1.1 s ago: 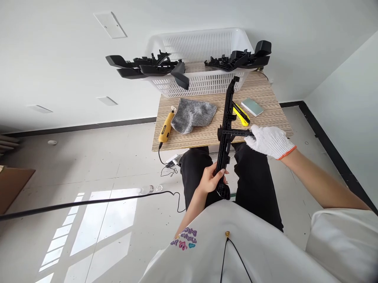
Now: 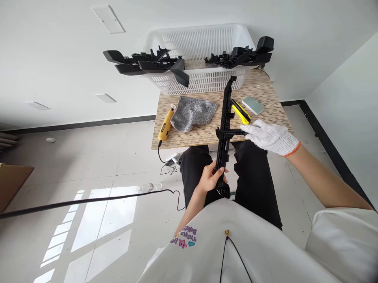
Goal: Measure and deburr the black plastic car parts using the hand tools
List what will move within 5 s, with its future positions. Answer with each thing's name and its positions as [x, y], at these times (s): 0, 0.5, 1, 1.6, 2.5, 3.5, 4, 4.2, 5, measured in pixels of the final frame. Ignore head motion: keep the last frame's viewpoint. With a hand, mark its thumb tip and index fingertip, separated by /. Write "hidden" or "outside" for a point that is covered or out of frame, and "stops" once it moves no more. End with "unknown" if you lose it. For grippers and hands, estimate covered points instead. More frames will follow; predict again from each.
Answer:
long black plastic car part: [224, 137] [226, 137] [227, 137] [225, 134] [226, 135] [226, 135] [226, 135] [226, 135] [223, 111]
black caliper: [241, 132] [242, 133] [243, 133] [242, 129] [242, 130] [242, 130] [241, 130] [242, 130] [221, 120]
right hand: [247, 136]/[241, 127] [246, 130]/[258, 138] [250, 128]/[257, 138] [251, 126]/[254, 133] [253, 126]/[252, 131] [252, 125]/[252, 131] [247, 126]/[253, 130] [250, 125]/[254, 132] [214, 135]/[225, 141]

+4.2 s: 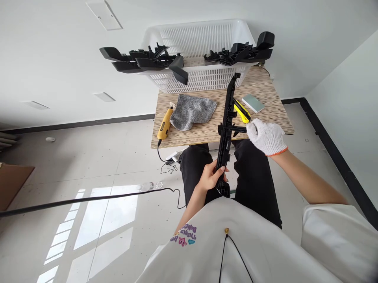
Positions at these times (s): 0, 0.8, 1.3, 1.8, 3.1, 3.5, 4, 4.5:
long black plastic car part: [226, 134] [222, 109] [213, 111] [219, 112] [220, 116] stops
black caliper: [242, 129] [221, 119] [238, 119] [237, 123] stops
left hand: [226, 166]/[226, 170] [227, 170]/[227, 165] [224, 165]/[221, 160] stops
right hand: [250, 123]/[254, 130] [214, 133]/[225, 140] [249, 115]/[246, 122] [244, 121]/[241, 122] [245, 126]/[248, 129] [245, 126]/[248, 128] [243, 125]/[252, 130] [243, 120]/[251, 129]

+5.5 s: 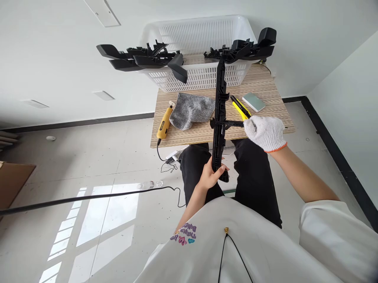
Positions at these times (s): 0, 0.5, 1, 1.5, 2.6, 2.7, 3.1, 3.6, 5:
black caliper: [237, 123] [238, 124] [239, 131] [234, 151] [233, 149] stops
right hand: [248, 119]/[252, 129] [248, 118]/[253, 130] [249, 124]/[256, 140] [240, 147]/[245, 155] [240, 145]/[249, 155] stops

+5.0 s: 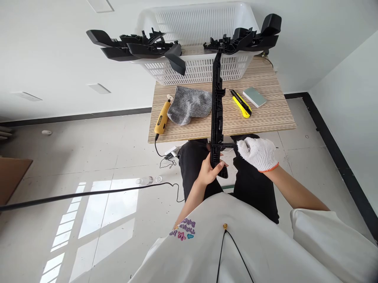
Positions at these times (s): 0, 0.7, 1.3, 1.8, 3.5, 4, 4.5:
long black plastic car part: [217, 110] [217, 110] [217, 110] [218, 111] [211, 74] [209, 73] [211, 70]
black caliper: [233, 145] [243, 123] [233, 113] [230, 110] stops
yellow utility knife: [241, 104] [241, 104] [241, 104] [241, 104] [230, 89] hidden hidden
left hand: [224, 161]/[221, 156] [224, 161]/[222, 156] [224, 162]/[221, 156] [218, 160]/[222, 156] [198, 80]/[221, 89] [200, 81]/[220, 88] [195, 81]/[219, 93]
right hand: [241, 140]/[248, 151] [254, 119]/[256, 135] [229, 123]/[229, 119] [230, 121]/[227, 120] [236, 89]/[238, 92] unknown

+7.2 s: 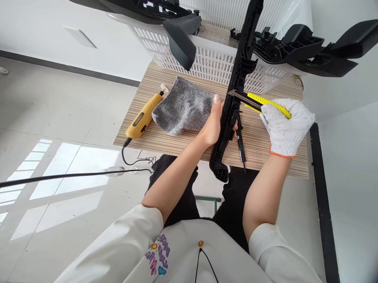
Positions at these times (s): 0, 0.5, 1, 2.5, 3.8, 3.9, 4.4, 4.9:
long black plastic car part: [236, 85] [237, 83] [245, 75] [248, 75] [241, 67] [247, 66] [272, 64] [266, 63]
yellow utility knife: hidden [267, 115] [287, 108] [255, 122] [230, 147] [222, 159] [233, 137] [259, 132]
left hand: [213, 90]/[235, 114] [229, 96]/[241, 111] [242, 109]/[247, 101] [222, 87]/[247, 98] [234, 92]/[236, 56] [239, 90]/[237, 56] [251, 124]/[259, 91] [242, 103]/[249, 84]

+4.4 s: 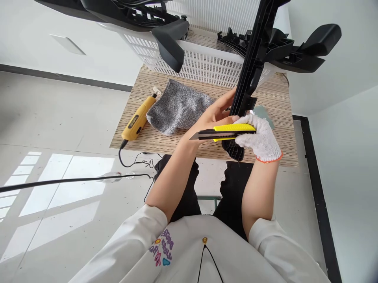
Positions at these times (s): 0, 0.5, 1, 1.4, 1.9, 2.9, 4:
long black plastic car part: [253, 63] [248, 62] [241, 62] [242, 64] [240, 64] [232, 64] [228, 51]
yellow utility knife: [224, 132] [248, 125] [255, 123] [254, 121] [254, 121] [278, 117] [255, 118]
left hand: [239, 118]/[245, 88] [229, 100]/[235, 82] [218, 92]/[231, 84] [220, 93]/[235, 83] [216, 92]/[232, 83] [226, 115]/[231, 84] [225, 95]/[218, 74]
right hand: [230, 138]/[230, 126] [250, 136]/[255, 122] [257, 130]/[262, 117] [255, 130]/[261, 117] [254, 129]/[261, 116] [277, 128]/[289, 117] [258, 130]/[263, 117]

